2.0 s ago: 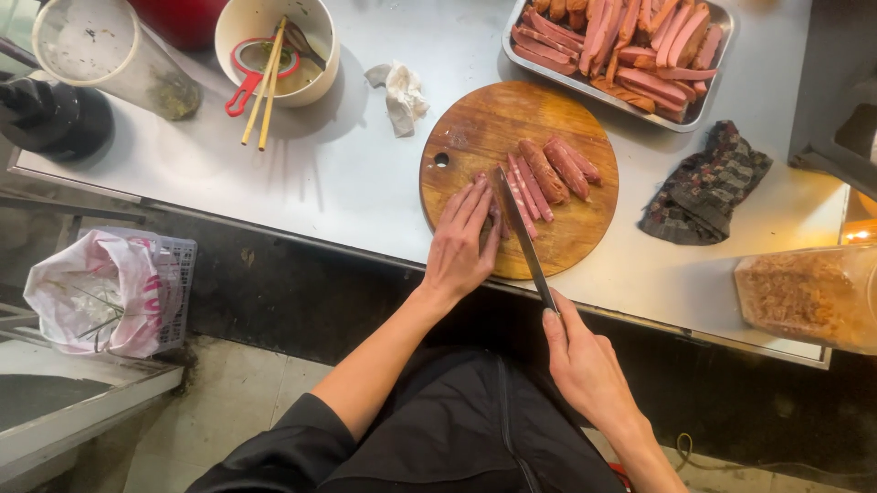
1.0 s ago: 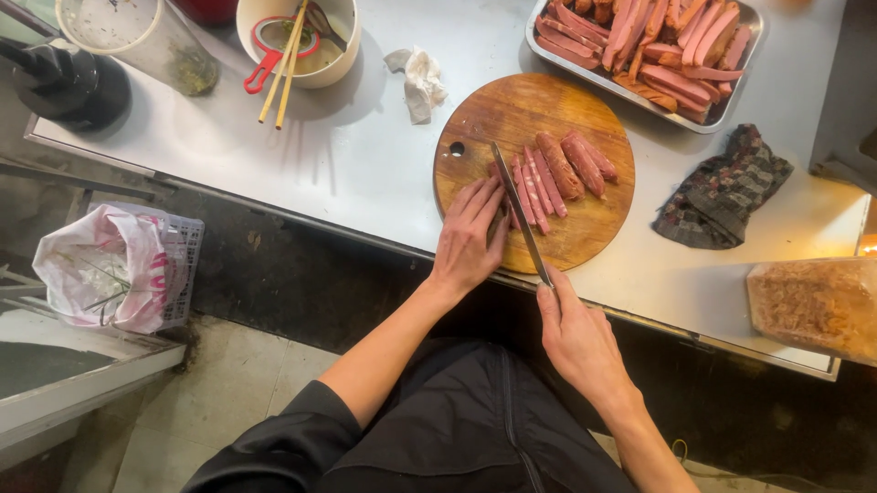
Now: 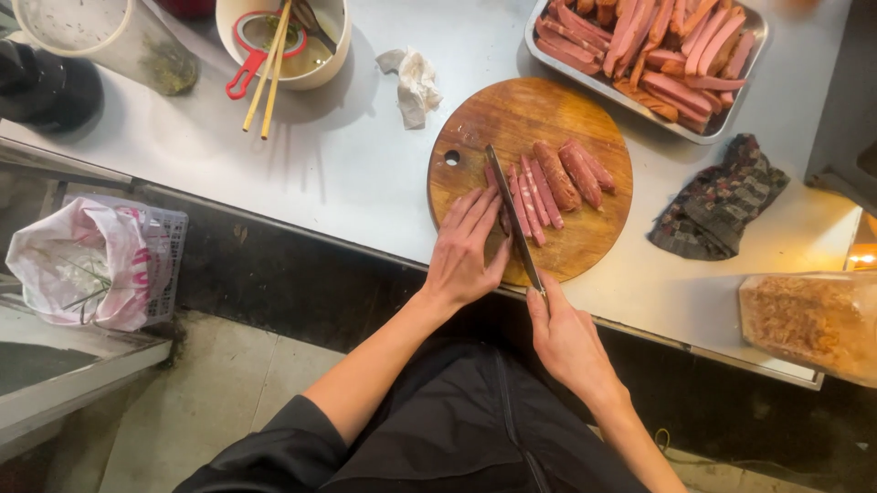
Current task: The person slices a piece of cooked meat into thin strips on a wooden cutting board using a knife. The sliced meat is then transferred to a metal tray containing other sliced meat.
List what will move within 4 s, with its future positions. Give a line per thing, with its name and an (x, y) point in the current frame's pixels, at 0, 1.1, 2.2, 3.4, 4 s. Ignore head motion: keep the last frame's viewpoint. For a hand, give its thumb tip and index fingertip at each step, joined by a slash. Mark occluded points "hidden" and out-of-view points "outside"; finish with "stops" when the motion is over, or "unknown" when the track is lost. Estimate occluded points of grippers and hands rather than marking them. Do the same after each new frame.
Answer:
kitchen knife: (518, 230) (558, 262) (551, 250) (528, 244) (532, 260)
pink meat piece: (499, 196) (541, 199) (540, 207) stops
browned meat piece: (556, 175) (556, 175) (518, 200) (510, 215) (512, 215)
left hand: (512, 238)/(503, 195) (517, 236)/(507, 194) (515, 220)/(525, 217) (510, 218)/(513, 199) (505, 220)/(511, 197)
right hand: (529, 291)/(527, 267) (573, 332)/(566, 304) (566, 312)/(559, 286) (542, 313)/(538, 283) (545, 329)/(543, 296)

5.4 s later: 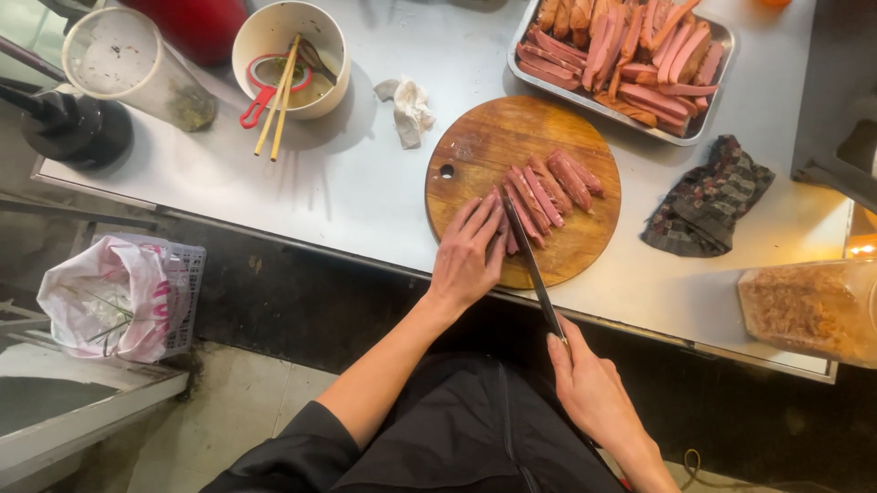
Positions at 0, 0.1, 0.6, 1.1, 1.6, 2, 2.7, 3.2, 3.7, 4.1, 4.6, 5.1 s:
kitchen knife: (534, 274) (535, 264) (520, 245) (519, 247) (522, 253) (519, 246) (516, 241) (528, 267) (554, 255) (542, 260) (518, 270) (510, 288)
browned meat piece: (507, 225) (507, 225) (507, 225) (507, 225) (506, 226) (503, 222) (502, 215) (510, 221) (521, 207) (524, 208) (506, 218) (506, 218)
browned meat slab: (551, 185) (551, 185) (551, 185) (551, 185) (551, 185) (551, 185) (551, 185) (551, 185) (551, 185) (551, 185) (552, 189) (569, 185)
left hand: (505, 233)/(503, 202) (503, 235)/(501, 204) (504, 238)/(502, 211) (503, 238)/(502, 211) (504, 236)/(502, 210) (503, 234)/(500, 208) (510, 260)/(507, 217) (509, 253)/(514, 230) (512, 232)/(508, 200) (538, 226)/(514, 216) (540, 164)/(520, 169) (581, 183)/(572, 159)
right hand: (553, 338)/(550, 313) (554, 327)/(549, 305) (537, 310)/(534, 283) (535, 311)/(535, 283) (538, 317)/(536, 291) (535, 310)/(534, 286) (525, 299)/(526, 280) (542, 326)/(541, 302) (568, 314)/(568, 278) (548, 317)/(560, 274) (542, 335)/(542, 295) (534, 344)/(528, 304)

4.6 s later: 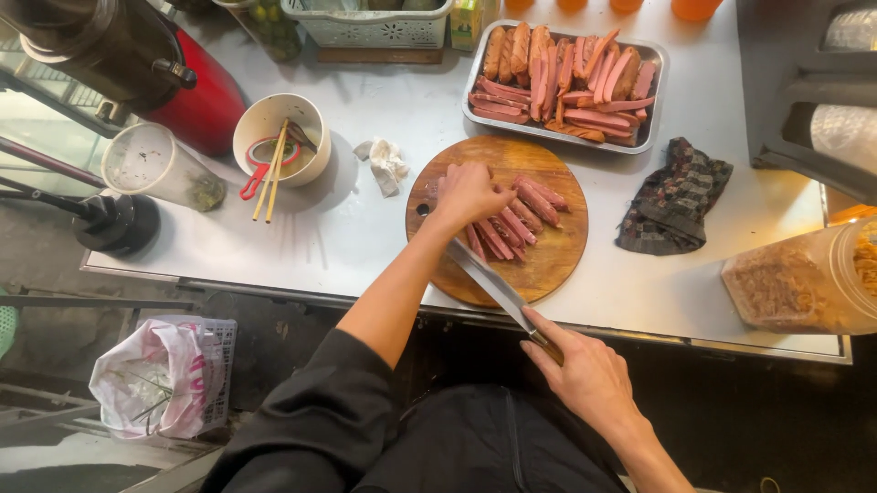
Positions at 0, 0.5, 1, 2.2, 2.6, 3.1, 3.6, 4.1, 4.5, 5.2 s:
kitchen knife: (496, 289) (490, 306) (506, 261) (495, 260) (500, 267) (496, 260) (501, 265) (507, 264) (504, 261) (491, 259)
browned meat slab: (522, 212) (532, 205) (476, 236) (483, 245) stops
left hand: (505, 191)/(485, 198) (537, 200)/(525, 181) (486, 269)/(490, 255) (481, 257)/(476, 234) (481, 255)/(478, 234) (479, 253)/(474, 230) (489, 263)/(476, 226) (490, 261)/(476, 225) (486, 258)/(473, 224) (484, 260)/(478, 234)
right hand: (526, 347)/(523, 309) (519, 356)/(511, 320) (528, 312)/(522, 289) (517, 317)/(518, 295) (522, 325)/(523, 305) (517, 316)/(517, 296) (519, 319)/(519, 299) (526, 318)/(523, 302) (522, 317)/(521, 301) (510, 316)/(509, 301)

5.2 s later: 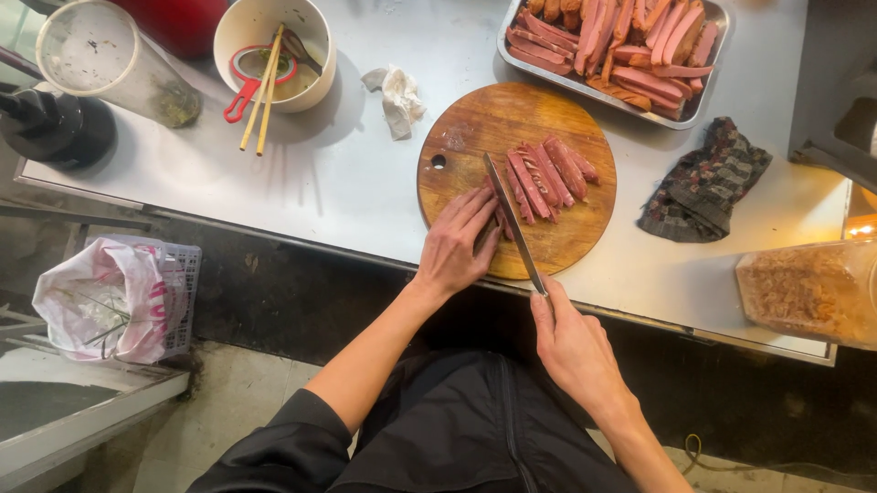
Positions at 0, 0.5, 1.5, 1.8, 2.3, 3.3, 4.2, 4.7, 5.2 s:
kitchen knife: (517, 230) (521, 236) (514, 228) (516, 226) (529, 246) (636, 226) (526, 228) (517, 219) (515, 219)
reddish meat slab: (566, 168) (566, 168) (566, 168) (566, 168) (566, 168) (579, 170) (494, 200) stops
left hand: (502, 228)/(499, 199) (501, 227)/(498, 196) (509, 247)/(500, 202) (506, 243)/(501, 200) (507, 243)/(499, 202) (590, 169)/(566, 149) (490, 206)/(484, 188) (500, 207)/(500, 189) (499, 208)/(502, 190)
right hand: (533, 296)/(528, 277) (538, 302)/(536, 277) (530, 287)/(530, 265) (530, 283)/(527, 266) (549, 309)/(545, 290) (636, 293)/(623, 273) (541, 282)/(536, 262) (531, 282)/(531, 260) (530, 281)/(530, 258)

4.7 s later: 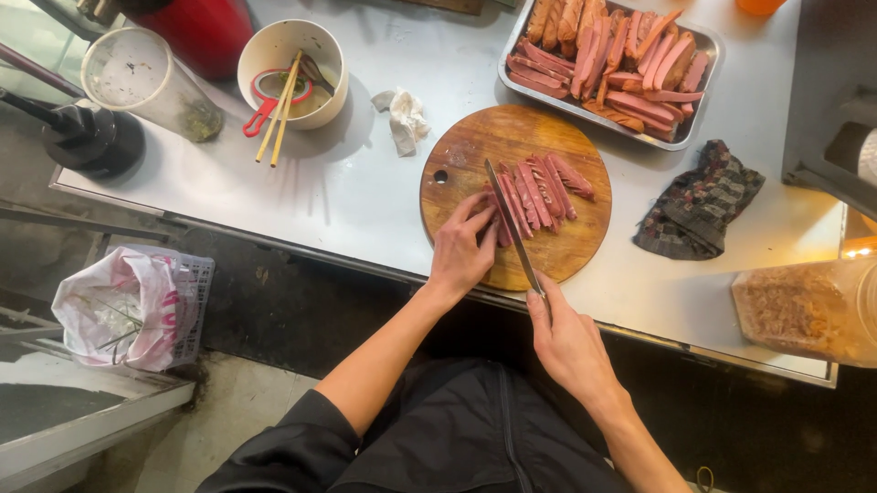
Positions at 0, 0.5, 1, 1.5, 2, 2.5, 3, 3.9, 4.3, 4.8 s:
kitchen knife: (515, 233) (513, 233) (520, 248) (515, 232) (521, 248) (538, 248) (513, 241) (511, 238) stops
right hand: (528, 292)/(529, 273) (526, 292)/(528, 272) (535, 308)/(535, 284) (529, 289)/(531, 271) (536, 304)/(534, 282) (551, 309)/(551, 289) (529, 300)/(527, 278) (529, 302)/(527, 275) (526, 298)/(529, 274) (523, 293)/(526, 271)

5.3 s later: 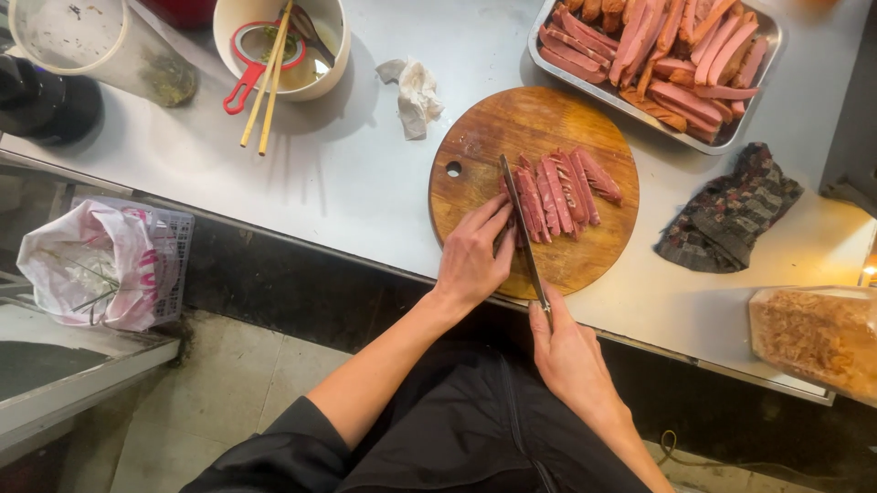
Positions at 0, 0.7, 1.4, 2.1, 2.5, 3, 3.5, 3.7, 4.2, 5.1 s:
kitchen knife: (526, 240) (534, 256) (566, 255) (567, 261) (542, 284) (523, 289) (523, 282) (552, 265) (542, 247) (529, 243)
reddish meat slab: (515, 216) (528, 220) (556, 223) (560, 208) (529, 236) (529, 236) (529, 236) hidden hidden hidden
reddish meat piece: (599, 174) (599, 174) (599, 174) (599, 174) (603, 189) (606, 177) (627, 157) (588, 137) (509, 211) (513, 218)
left hand: (515, 228)/(515, 200) (520, 257)/(523, 219) (553, 226)/(546, 196) (552, 232)/(546, 215) (589, 178)/(589, 190) (599, 228)/(601, 174) (613, 163)/(620, 163) (603, 146)/(610, 146) (507, 234)/(504, 211) (516, 224)/(517, 195)
right hand: (534, 307)/(535, 276) (543, 321)/(542, 294) (575, 326)/(582, 287) (571, 321)/(576, 284) (559, 354)/(556, 307) (551, 360)/(538, 318) (553, 356)/(541, 315) (568, 327)/(560, 289) (555, 312)/(549, 287) (543, 314)/(540, 282)

